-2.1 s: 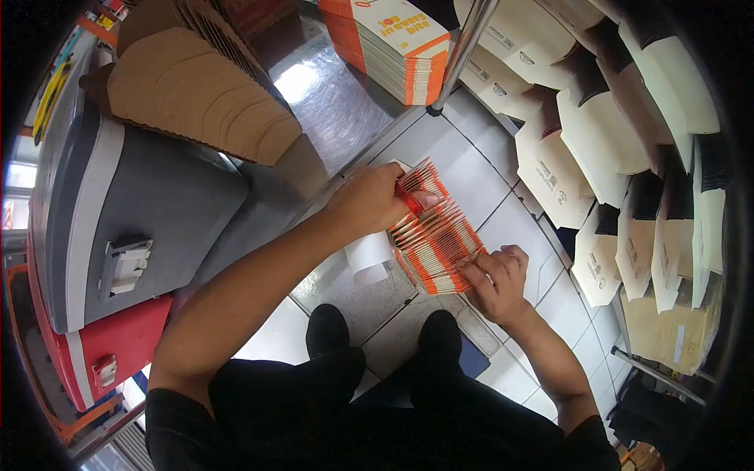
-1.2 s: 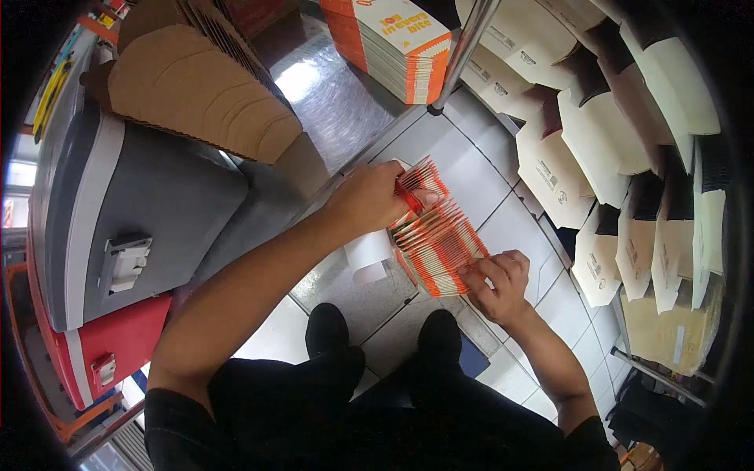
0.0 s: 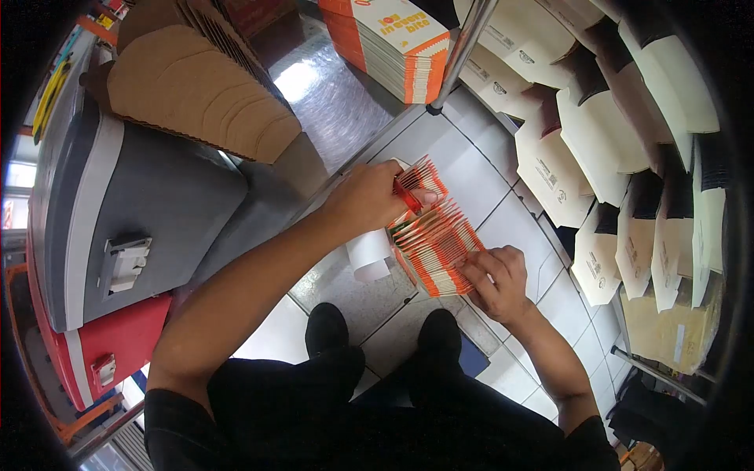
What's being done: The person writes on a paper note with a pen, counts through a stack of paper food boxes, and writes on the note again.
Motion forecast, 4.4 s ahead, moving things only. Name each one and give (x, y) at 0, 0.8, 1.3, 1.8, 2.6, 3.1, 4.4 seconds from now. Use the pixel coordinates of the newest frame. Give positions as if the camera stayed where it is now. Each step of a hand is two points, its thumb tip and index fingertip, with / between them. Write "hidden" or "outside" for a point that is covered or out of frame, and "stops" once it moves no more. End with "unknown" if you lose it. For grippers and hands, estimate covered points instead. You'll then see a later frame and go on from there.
right hand: (467, 276)/(462, 264) (468, 276)/(461, 260) (467, 278)/(460, 258) (466, 277)/(460, 258) (468, 277)/(462, 258) (467, 279)/(460, 253) (465, 278)/(454, 250)

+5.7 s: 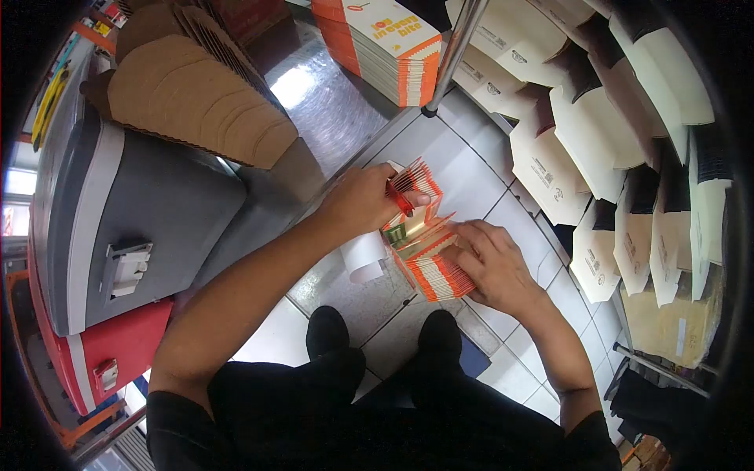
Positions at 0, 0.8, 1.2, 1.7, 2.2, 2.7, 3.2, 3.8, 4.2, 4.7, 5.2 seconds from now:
red pen: (399, 199) (399, 200) (396, 197) (394, 194) (392, 191) (390, 190) (390, 189) (387, 189) (388, 188) (387, 186) (381, 178)
left hand: (432, 201)/(396, 185) (432, 200)/(404, 190) (426, 199)/(398, 194) (424, 193)/(398, 191) (425, 189)/(399, 192) (423, 189)/(397, 194) (425, 187)/(400, 195) (420, 187)/(394, 193) (420, 186)/(394, 194) (420, 186)/(396, 195) (412, 182)/(401, 199)
right hand: (464, 278)/(448, 248) (461, 281)/(441, 242) (460, 282)/(443, 248) (458, 283)/(438, 232) (460, 282)/(445, 245) (459, 283)/(442, 246) (459, 284)/(433, 228) (458, 284)/(438, 241) (457, 284)/(432, 221) stops

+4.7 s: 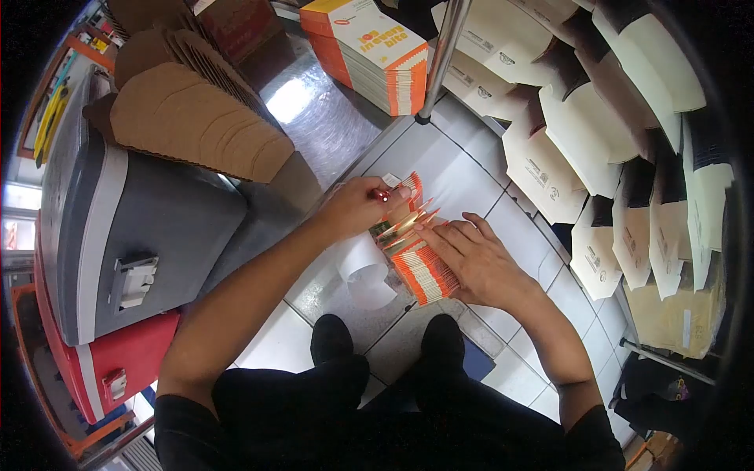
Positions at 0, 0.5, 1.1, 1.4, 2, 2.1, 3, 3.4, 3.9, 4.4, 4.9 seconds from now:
stack of orange and white paper food boxes: (412, 244) (411, 243) (410, 241) (409, 241) (413, 261) (414, 260) (368, 63) (305, 80) (297, 90) stops
stack of orange and white paper food boxes: (368, 51) (368, 51) (368, 51) (368, 51) (368, 51) (368, 51) (368, 51) (368, 51) (368, 51) (372, 75) (382, 87)
red pen: (379, 195) (374, 188) (375, 193) (375, 193) (380, 227) (377, 220) (291, 199) (282, 263) (295, 276) (316, 258) (356, 264)
curled white paper note: (363, 267) (365, 270) (369, 274) (375, 277) (361, 286) (356, 285) (303, 270) (296, 321) (311, 328) (326, 327) (355, 322)
left hand: (411, 193)/(389, 203) (403, 190)/(394, 207) (414, 200)/(402, 211) (415, 198)/(403, 209) (414, 224)/(402, 228) (410, 226)/(403, 233) (313, 200)/(316, 225) (304, 259)/(308, 282) (321, 273)/(321, 295) (348, 256)/(341, 279) (384, 264)/(371, 280)
right hand: (453, 289)/(420, 227) (455, 290)/(420, 227) (448, 284)/(424, 225) (449, 287)/(424, 226) (446, 281)/(423, 220) (447, 285)/(420, 224) (464, 173)/(451, 159) (349, 127)/(335, 114) (363, 39)/(376, 10) (382, 100)/(413, 53) (426, 110)/(433, 111)

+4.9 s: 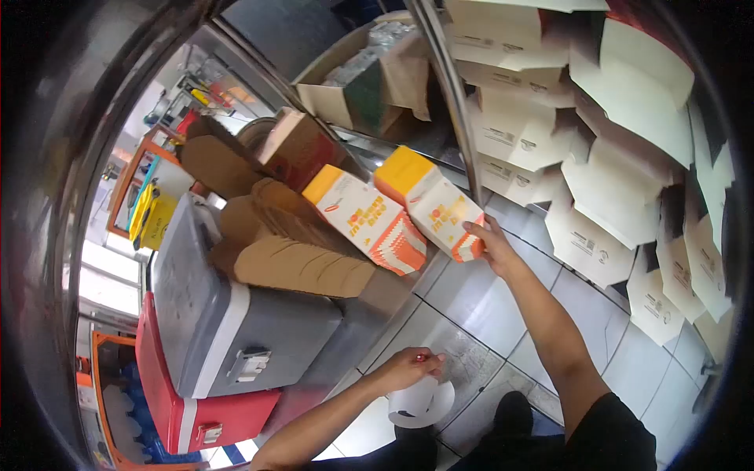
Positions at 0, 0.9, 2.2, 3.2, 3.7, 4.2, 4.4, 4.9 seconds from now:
stack of orange and white paper food boxes: (434, 205) (497, 348) (475, 337) (480, 334) (479, 336) (481, 336) (477, 338) (482, 334)
red pen: (422, 358) (473, 379) (446, 344) (452, 342) (452, 343) (453, 345) (452, 338) (450, 337)
curled white paper note: (419, 400) hidden (421, 369) (427, 370) (426, 370) (427, 370) (450, 369) (442, 367)
left hand: (442, 357)/(435, 369) (475, 361)/(465, 342) (474, 348)/(458, 310) (475, 346)/(458, 310) (474, 347)/(457, 311) (473, 348)/(458, 311) (480, 347)/(476, 310) (477, 342)/(470, 310)
right hand: (464, 227)/(477, 218) (536, 339)/(539, 324) (489, 364)/(490, 352) (495, 365)/(496, 373) (496, 364)/(495, 372) (497, 368)/(496, 372) (494, 376)/(487, 369) (499, 366)/(493, 362)

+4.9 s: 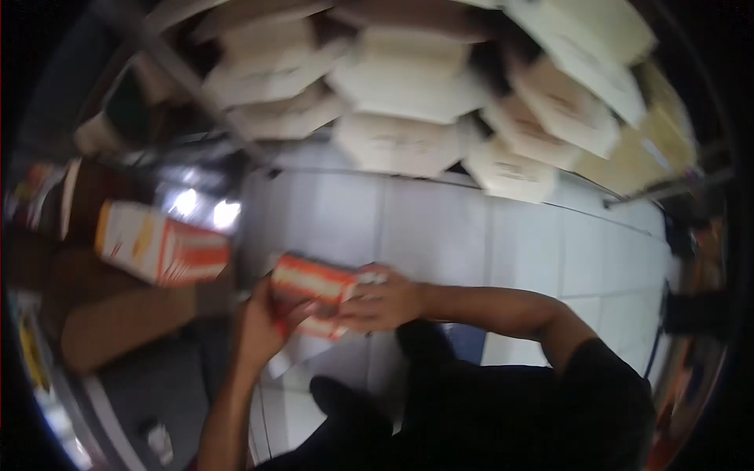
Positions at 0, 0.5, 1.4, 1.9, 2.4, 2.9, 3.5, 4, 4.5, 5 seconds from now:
curled white paper note: (290, 353) (282, 361) stops
left hand: (309, 308)/(283, 277) (312, 316)/(275, 285) stops
right hand: (350, 319)/(338, 321) (355, 318)/(356, 324) (351, 321)/(345, 327) (351, 320)/(338, 325) (352, 320)/(344, 324) (348, 322)/(339, 325) (347, 320)/(334, 324) stops

